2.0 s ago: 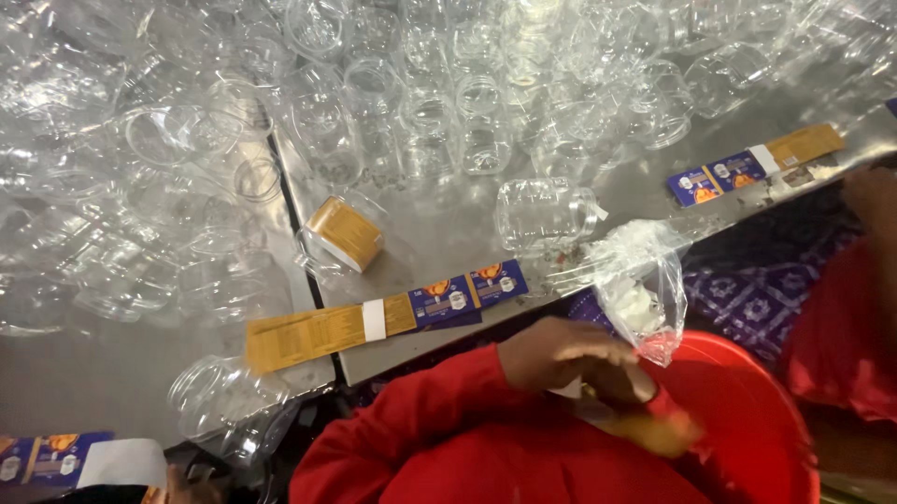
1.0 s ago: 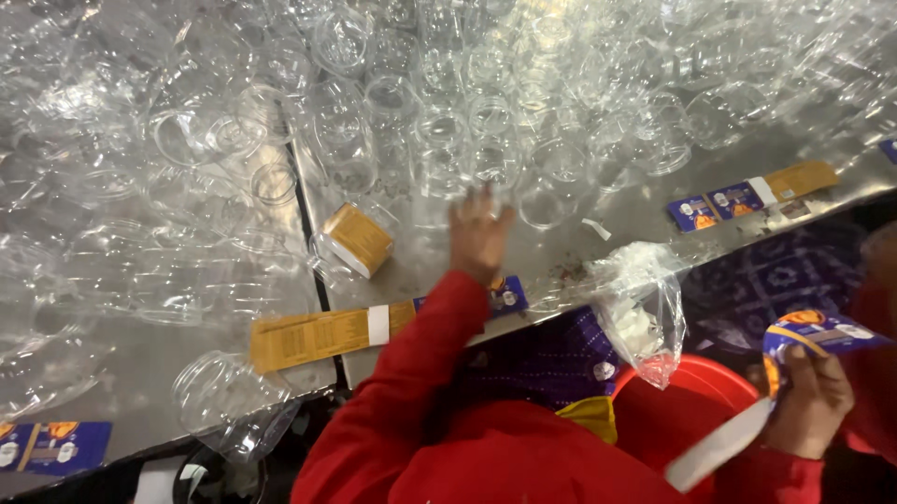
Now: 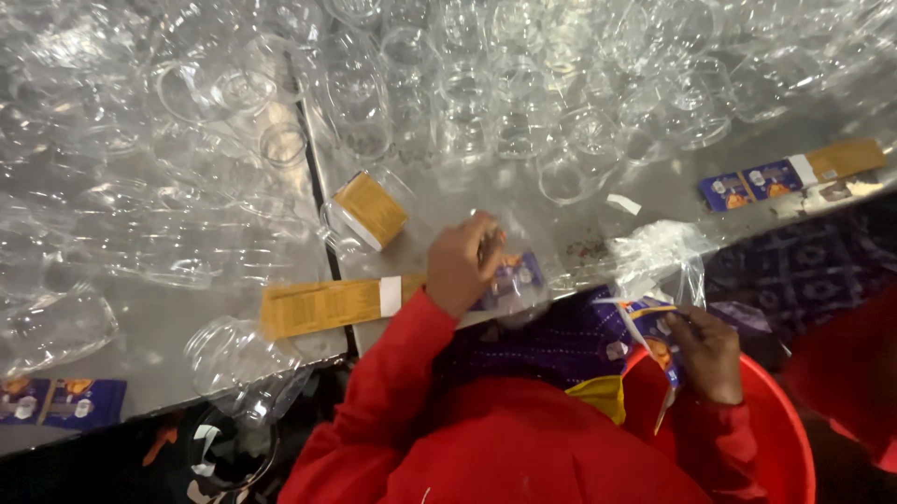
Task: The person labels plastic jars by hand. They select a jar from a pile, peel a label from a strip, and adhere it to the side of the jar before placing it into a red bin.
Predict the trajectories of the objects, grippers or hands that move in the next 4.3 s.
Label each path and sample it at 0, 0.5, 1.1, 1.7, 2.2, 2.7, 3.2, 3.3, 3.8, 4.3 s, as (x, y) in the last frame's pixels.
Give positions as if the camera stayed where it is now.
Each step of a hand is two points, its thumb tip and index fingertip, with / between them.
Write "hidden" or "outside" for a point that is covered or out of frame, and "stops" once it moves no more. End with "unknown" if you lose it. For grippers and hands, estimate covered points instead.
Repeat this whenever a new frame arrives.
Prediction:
clear plastic jar: (505, 263) (512, 339) (522, 331) (484, 252) (515, 312) (570, 333) hidden hidden hidden hidden
purple and yellow label: (652, 340) (550, 381) (528, 340) (499, 271) (529, 328) (573, 336) hidden hidden hidden hidden
plastic jar with yellow label: (369, 211) (369, 211) (369, 211) (369, 211) (369, 211) (369, 211) (366, 204) (393, 209) (741, 462) hidden
purple and yellow label: hidden hidden hidden hidden hidden hidden hidden hidden (409, 297) (463, 278)
left hand: (501, 237)/(496, 227) (498, 363)/(503, 342) (490, 325)/(484, 282) (474, 295)/(460, 285) (505, 323)/(500, 309) (507, 309)/(495, 290) (384, 246)/(362, 221) (427, 254)/(411, 223) (536, 338)/(543, 310) (467, 294)/(456, 297)
right hand: (669, 320)/(664, 313) (572, 363)/(572, 367) (534, 341)/(533, 309) (549, 340)/(542, 313) (558, 309)/(563, 306) (574, 353)/(570, 302) (568, 361)/(568, 332) (551, 372)/(548, 340) (531, 390)/(521, 364) (529, 388)/(521, 366)

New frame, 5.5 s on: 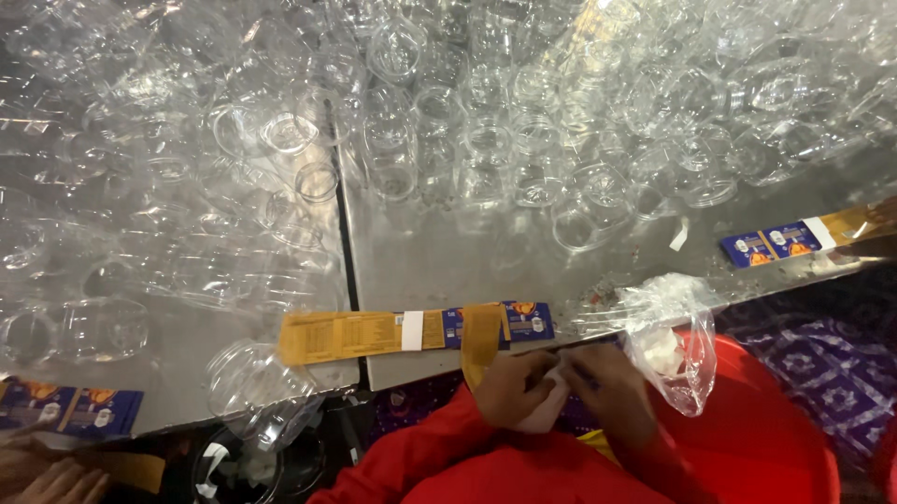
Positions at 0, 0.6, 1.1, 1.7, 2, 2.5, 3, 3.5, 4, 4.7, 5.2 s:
clear plastic jar: (261, 389) (261, 389) (261, 389) (261, 389) (261, 389) (261, 389) (261, 389) (261, 389) (261, 389) (262, 377) (488, 376)
purple and yellow label: (507, 367) (503, 366) (526, 364) (506, 405) (540, 385) (531, 383) (521, 371) (522, 362) (594, 430) (610, 341) (609, 357)
left hand: (551, 378)/(556, 358) (539, 375)/(549, 359) (530, 356)/(526, 351) (470, 348)/(487, 351) (541, 385)/(545, 364) (527, 372)/(534, 350) (515, 363)/(522, 340) (508, 363)/(521, 342) (554, 403)/(576, 373) (267, 337)/(244, 343) (482, 338)/(470, 335)
right hand: (569, 367)/(571, 350) (552, 370)/(552, 357) (599, 346)/(585, 345) (577, 360)/(570, 371) (565, 359)/(561, 348) (560, 356)/(556, 346) (596, 342)/(595, 347) (665, 325)/(670, 321) (547, 375)/(538, 379) (640, 309)/(638, 308) (617, 338)/(608, 332)

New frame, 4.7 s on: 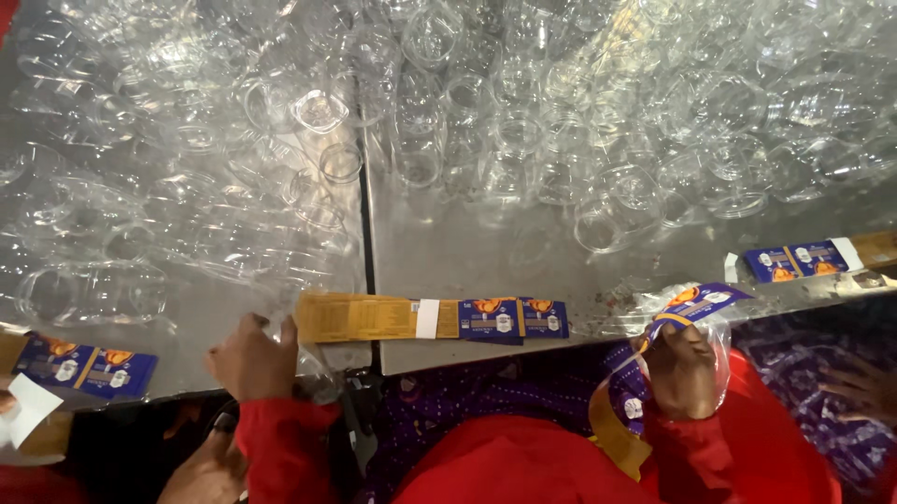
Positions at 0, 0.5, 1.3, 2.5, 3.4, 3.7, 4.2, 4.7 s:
clear plastic jar: (280, 357) (507, 379) (521, 394) (512, 304) (582, 389) (702, 427) hidden hidden
purple and yellow label: (638, 357) (633, 374) (543, 411) (527, 331) (583, 391) hidden hidden hidden
purple and yellow label: hidden hidden hidden hidden (437, 327) (437, 327) (564, 313) (519, 381)
left hand: (289, 317)/(265, 321) (505, 341)/(492, 336) (491, 411)/(488, 394) (496, 344)/(484, 327) (552, 385)/(550, 369) (514, 357)/(513, 346) (506, 347)/(500, 327) (559, 399)/(550, 386)
right hand: (670, 327)/(668, 326) (642, 354)/(632, 347) (561, 388)/(565, 385) (568, 395)/(559, 373) (585, 413)/(587, 362) (573, 378)/(578, 344) (640, 328)/(637, 318) (579, 377)/(575, 348)

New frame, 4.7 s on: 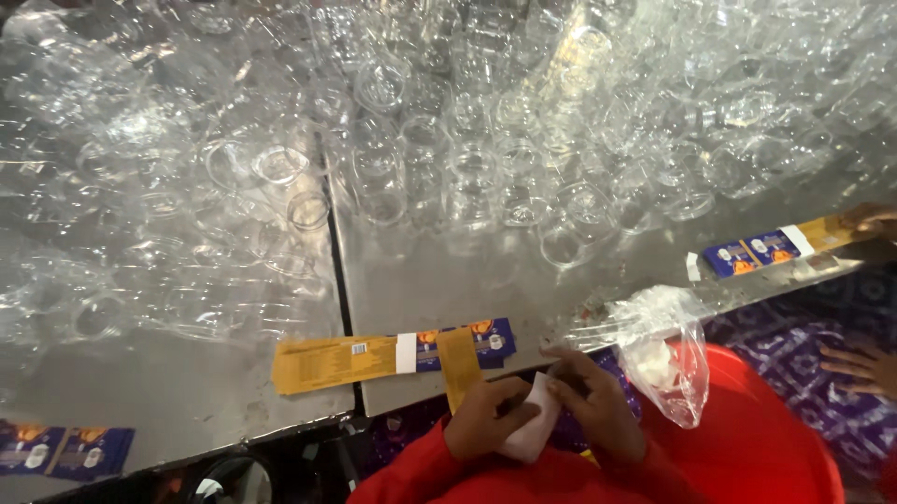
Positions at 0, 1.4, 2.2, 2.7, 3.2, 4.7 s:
purple and yellow label: (491, 399) (485, 392) (459, 381) (499, 432) (508, 430) (606, 410)
left hand: (536, 412)/(527, 401) (510, 392)/(517, 374) (356, 351)/(381, 346) (521, 422)/(516, 411) (520, 400)/(523, 375) (471, 278)/(479, 252)
right hand: (551, 387)/(544, 360) (537, 372)/(533, 369) (575, 371)/(569, 372) (542, 398)/(545, 400) (532, 391)/(530, 377) (623, 368)/(616, 356)

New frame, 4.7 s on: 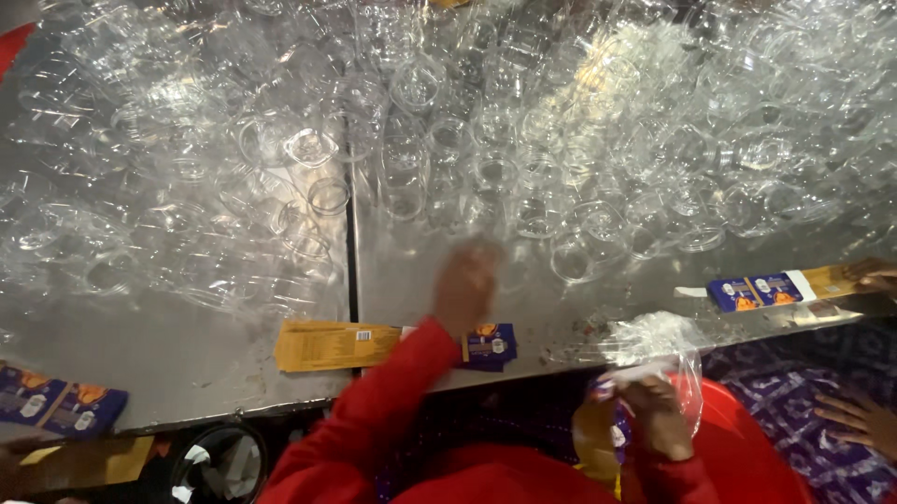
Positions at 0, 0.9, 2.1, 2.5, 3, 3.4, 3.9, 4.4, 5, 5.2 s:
purple and yellow label: (605, 420) (672, 377) (541, 427) (530, 427) (522, 367) (519, 362) (538, 410) hidden hidden hidden
clear plastic jar: (488, 241) (453, 255) (518, 408) (522, 407) (521, 370) (508, 353) (528, 398) hidden hidden hidden
purple and yellow label: hidden hidden (397, 348) (397, 348) (397, 348) (397, 348) (397, 348) (397, 348) (414, 347) (473, 325)
left hand: (485, 276)/(495, 252) (448, 245)/(423, 221) (499, 419)/(494, 412) (499, 408)/(493, 374) (473, 347)/(476, 345) (490, 372)/(479, 362) (513, 391)/(499, 376) (483, 369)/(477, 340) (466, 348)/(459, 353) (482, 321)/(482, 329)
right hand: (624, 382)/(619, 370) (681, 368)/(675, 359) (566, 418)/(575, 423) (551, 396)/(550, 384) (538, 396)/(537, 380) (549, 417)/(542, 395) (561, 381)/(574, 357) (590, 414)/(597, 394) (578, 418)/(580, 383) (562, 423)/(563, 386)

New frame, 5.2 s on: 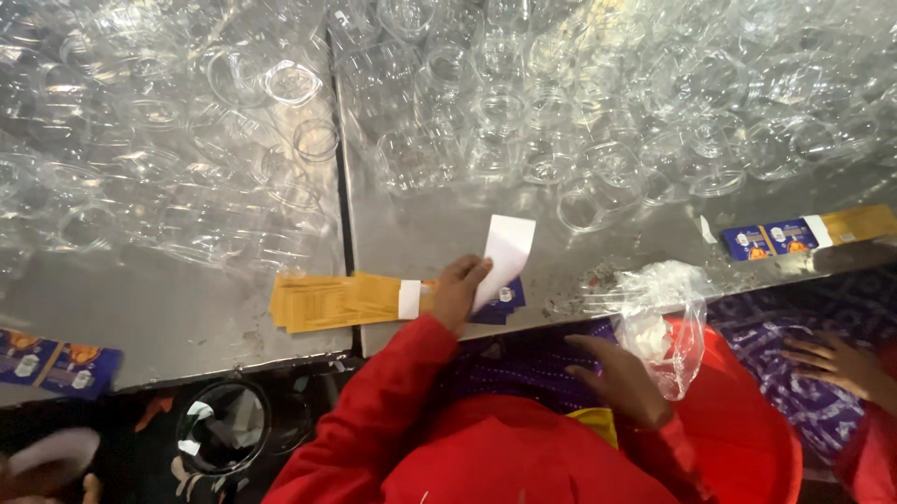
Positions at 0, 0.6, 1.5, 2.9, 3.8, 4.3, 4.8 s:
purple and yellow label: (484, 273) (548, 369) (546, 337) (537, 378) (541, 357) (536, 344) (610, 407)
left hand: (492, 269)/(492, 277) (582, 374)/(580, 362) (522, 303)/(521, 294) (536, 353)/(543, 343) (526, 346)/(536, 323) (518, 342)/(526, 324) (550, 313)/(563, 299)
right hand: (571, 371)/(573, 334) (595, 350)/(594, 335) (542, 388)/(535, 376) (548, 349)/(553, 340) (610, 324)/(604, 329) (681, 334)/(681, 321) (598, 360)/(574, 355)

